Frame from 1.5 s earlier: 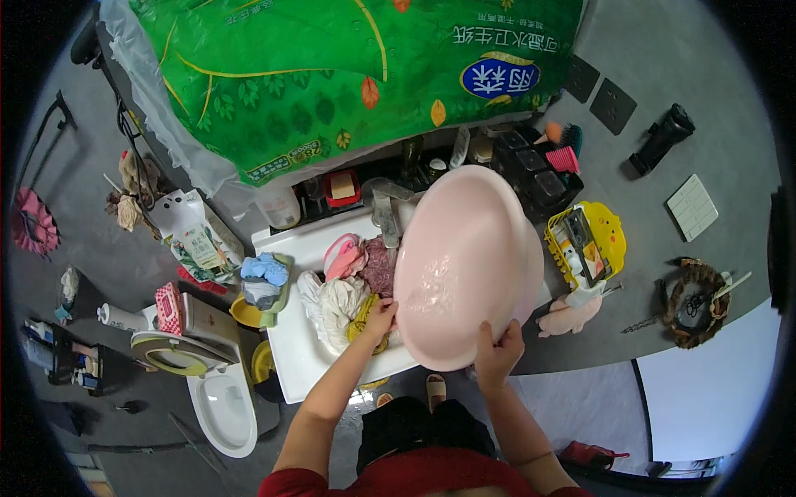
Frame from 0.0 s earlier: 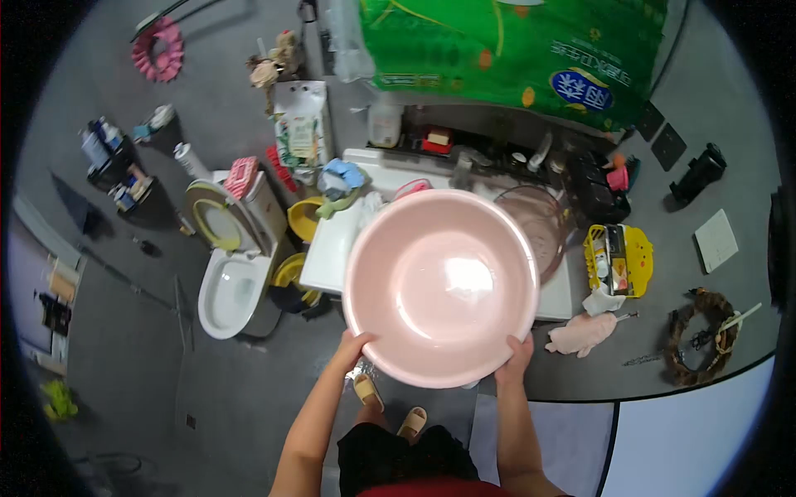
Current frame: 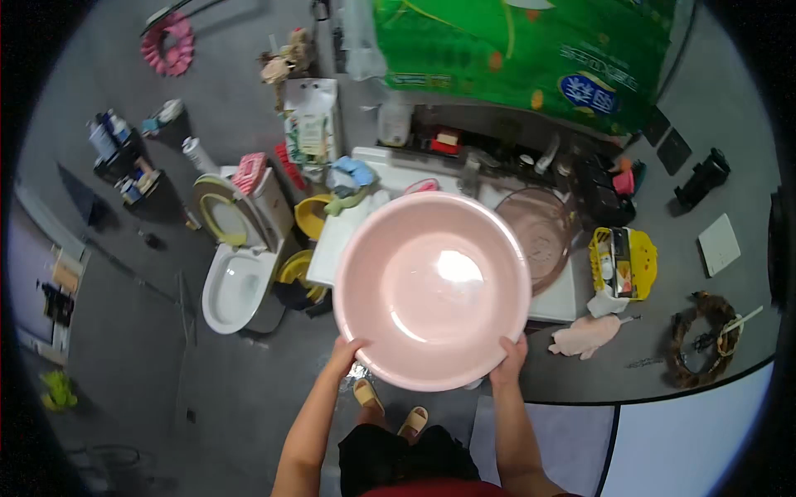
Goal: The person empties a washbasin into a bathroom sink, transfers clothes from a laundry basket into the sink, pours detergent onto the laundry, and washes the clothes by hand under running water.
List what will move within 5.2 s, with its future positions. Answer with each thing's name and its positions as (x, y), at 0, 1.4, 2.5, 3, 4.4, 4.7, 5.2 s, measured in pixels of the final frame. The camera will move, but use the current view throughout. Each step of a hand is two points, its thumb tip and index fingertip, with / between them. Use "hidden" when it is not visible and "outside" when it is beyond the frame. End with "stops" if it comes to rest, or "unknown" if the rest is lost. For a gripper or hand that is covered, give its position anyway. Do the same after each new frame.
opaque pink plastic basin: (432, 291) (262, 380) stops
light green detergent bottle: (347, 200) (347, 200) (367, 206) (371, 210) (369, 173) stops
bundle of blue and grey cloths: (350, 176) (350, 176) (350, 176) (333, 189) (411, 246) (455, 265) (501, 237)
left hand: (367, 340)/(369, 331) (292, 348)/(296, 348) (347, 237)/(344, 238) (335, 206)/(329, 196) (405, 267)/(403, 242) (440, 291)/(448, 256) (495, 258)/(481, 240)
right hand: (500, 337)/(505, 323) (329, 331)/(330, 328) (361, 225)/(364, 224) (364, 227)/(371, 229) (412, 269)/(419, 268) (455, 285)/(457, 281) (505, 256)/(513, 254)

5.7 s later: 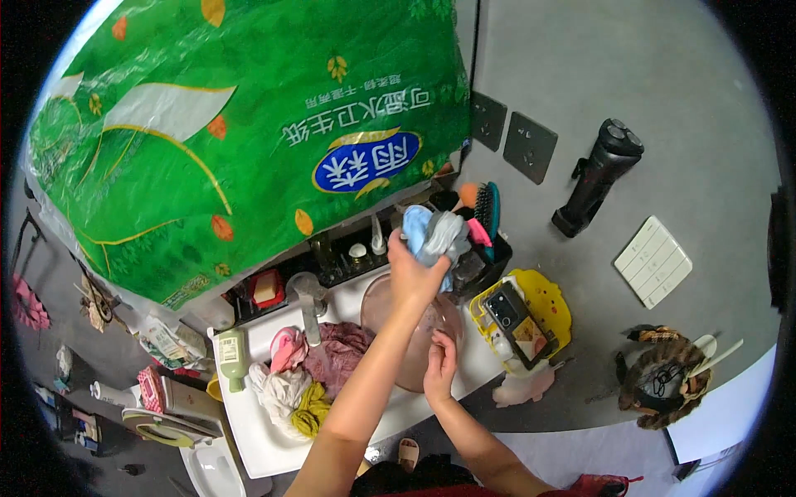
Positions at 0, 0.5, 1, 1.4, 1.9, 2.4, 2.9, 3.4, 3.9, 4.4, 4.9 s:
translucent pink plastic basin: (413, 331) (413, 331) (413, 331) (413, 331) (413, 331) (407, 331) (413, 339) (399, 338) (394, 375) (302, 427) (226, 404)
light green detergent bottle: (231, 355) (231, 355) (231, 355) (231, 355) (231, 355) (231, 355) (231, 355) (231, 355) (229, 356) (204, 372) (162, 426)
bundle of blue and grey cloths: (434, 237) (460, 234) (459, 240) (448, 247) (455, 246) stops
maroon garment: (338, 354) (338, 354) (338, 354) (338, 354) (338, 354) (338, 354) (338, 354) (371, 352) (363, 355) stops
left hand: (440, 257)/(399, 233) (463, 256)/(449, 227) (460, 257)/(441, 225) (455, 273)/(427, 241) (332, 376)/(319, 358) (342, 387)/(331, 364) (343, 396)/(343, 387) (380, 381)/(383, 370) (250, 384)/(233, 374) (212, 400)/(197, 392) (174, 453)/(162, 446)
right hand: (432, 350)/(437, 334) (421, 341)/(426, 327) (423, 349)/(427, 336) (421, 354)/(424, 343) (378, 374)/(378, 362) (416, 389)/(437, 376) (430, 376)/(435, 382) (453, 373)/(453, 378) (467, 398)/(472, 391) (383, 441)/(388, 435) (277, 413)/(281, 407)

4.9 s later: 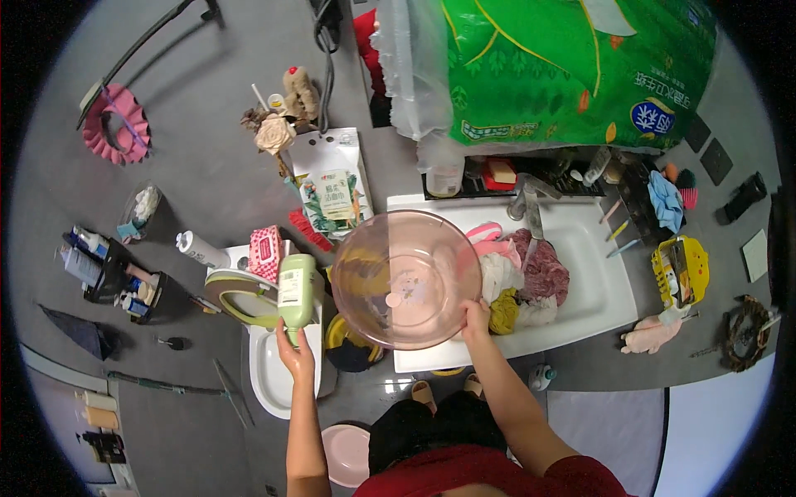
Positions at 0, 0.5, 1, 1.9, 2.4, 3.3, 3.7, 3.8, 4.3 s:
light green detergent bottle: (295, 293) (455, 276) (592, 291) (610, 280) (587, 277) (595, 250) (591, 179) (586, 175) (574, 168)
small salmon pink garment: (500, 250) (500, 250) (509, 250) (524, 234) stops
maroon garment: (541, 268) (541, 268) (541, 268) (558, 253) (561, 259) stops
large white garment: (498, 276) (498, 276) (498, 276) (523, 273) (489, 269) (499, 267) stops
left hand: (300, 330)/(282, 319) (425, 311)/(420, 291) (520, 259)/(520, 257) (568, 295)/(562, 285) (509, 282)/(501, 271) (533, 298)/(531, 278) (524, 301)/(523, 290) (523, 295)/(523, 285) (516, 290)/(519, 280)
right hand: (463, 301)/(467, 295) (471, 303)/(490, 275) (570, 301)/(593, 294) (597, 293)/(608, 283) (574, 291)/(585, 280) (583, 262)/(591, 253) (578, 186)/(590, 184) (573, 180)/(587, 178) (564, 203)/(577, 192)

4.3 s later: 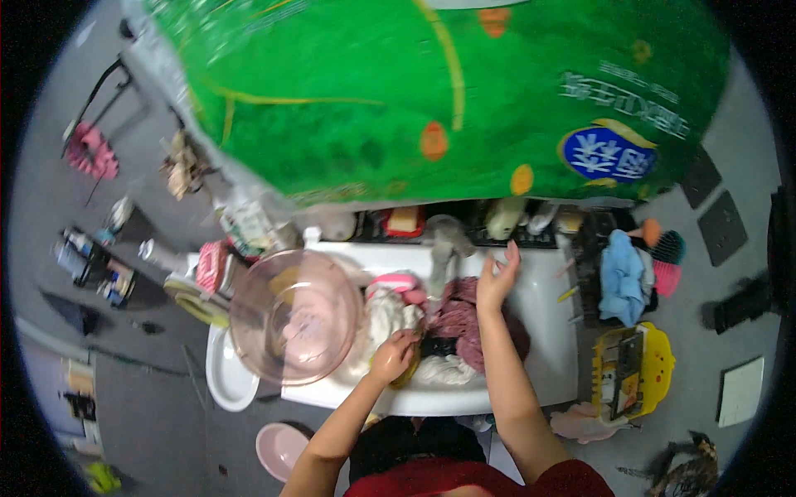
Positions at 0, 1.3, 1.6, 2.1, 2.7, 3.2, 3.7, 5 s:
translucent pink plastic basin: (296, 317) (303, 306) (333, 360) (456, 387) (471, 338) (461, 346) (447, 354) (424, 352)
left hand: (409, 349)/(415, 339) (254, 330)/(251, 316) (260, 341)/(261, 313) (410, 321)/(417, 314) (380, 330)/(385, 317) (381, 302)/(391, 304) (374, 327)/(381, 315) (338, 334)/(343, 317)
right hand: (489, 258)/(510, 245) (416, 342)/(432, 324) (445, 338)/(447, 334) (512, 425)/(522, 406) (523, 371)/(538, 353) (523, 380)/(531, 366) (518, 371)/(521, 354) (497, 355)/(496, 340)

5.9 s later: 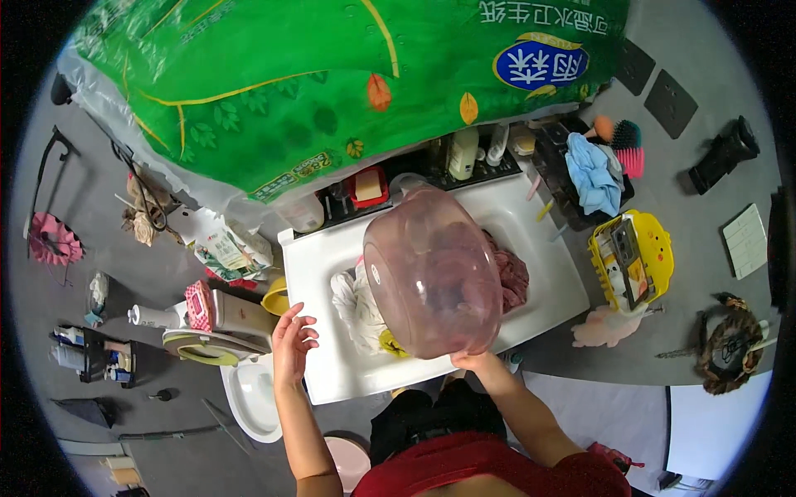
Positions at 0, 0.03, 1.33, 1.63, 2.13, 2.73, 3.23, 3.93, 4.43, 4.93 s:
translucent pink plastic basin: (433, 273) (430, 275) (297, 280) stops
small salmon pink garment: hidden hidden (411, 265) (411, 265) (411, 265) (411, 265) (415, 279) (430, 261) (450, 282) (449, 295)
large white garment: (358, 307) (358, 307) (358, 307) (358, 307) (358, 307) (373, 308) (374, 300) stops
left hand: (294, 318)/(299, 306) (294, 320)/(299, 307) (346, 349)/(351, 342) (424, 307)/(420, 285) (428, 289)/(425, 274) (406, 321)/(403, 323) (416, 317)/(400, 298) (411, 273)/(405, 261) (424, 286)/(418, 284) (453, 308)/(449, 291)
right hand: (451, 331)/(447, 328) (450, 333)/(447, 329) (412, 308)/(415, 297) (439, 294)/(440, 278) (462, 304)/(456, 293) (450, 289)/(450, 285) (432, 292)/(440, 290) (457, 282)/(456, 257) (459, 289)/(450, 279) (473, 303)/(465, 297)

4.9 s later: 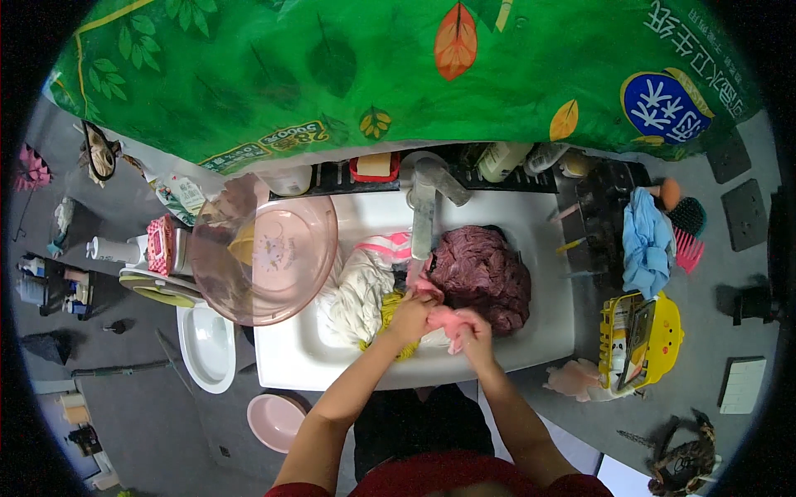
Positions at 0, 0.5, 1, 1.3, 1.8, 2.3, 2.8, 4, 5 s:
small salmon pink garment: (443, 316) (423, 287) (434, 294) (433, 296) (428, 292) (417, 297) (415, 293) (407, 311) (409, 310)
left hand: (440, 319)/(441, 300) (420, 300)/(413, 295) (423, 298)/(413, 288) (419, 281)/(418, 280) (404, 272)/(409, 278) (398, 283)/(404, 279) (374, 284)/(376, 286) (360, 329)/(357, 326) (387, 296)/(385, 291)
right hand: (464, 322)/(457, 313) (429, 295)/(431, 291) (472, 240)/(455, 244) (459, 177)/(447, 185) (455, 182)/(446, 189) (432, 292)/(426, 303) (450, 281)/(445, 285) (421, 266)/(421, 257) (429, 299)/(431, 298)

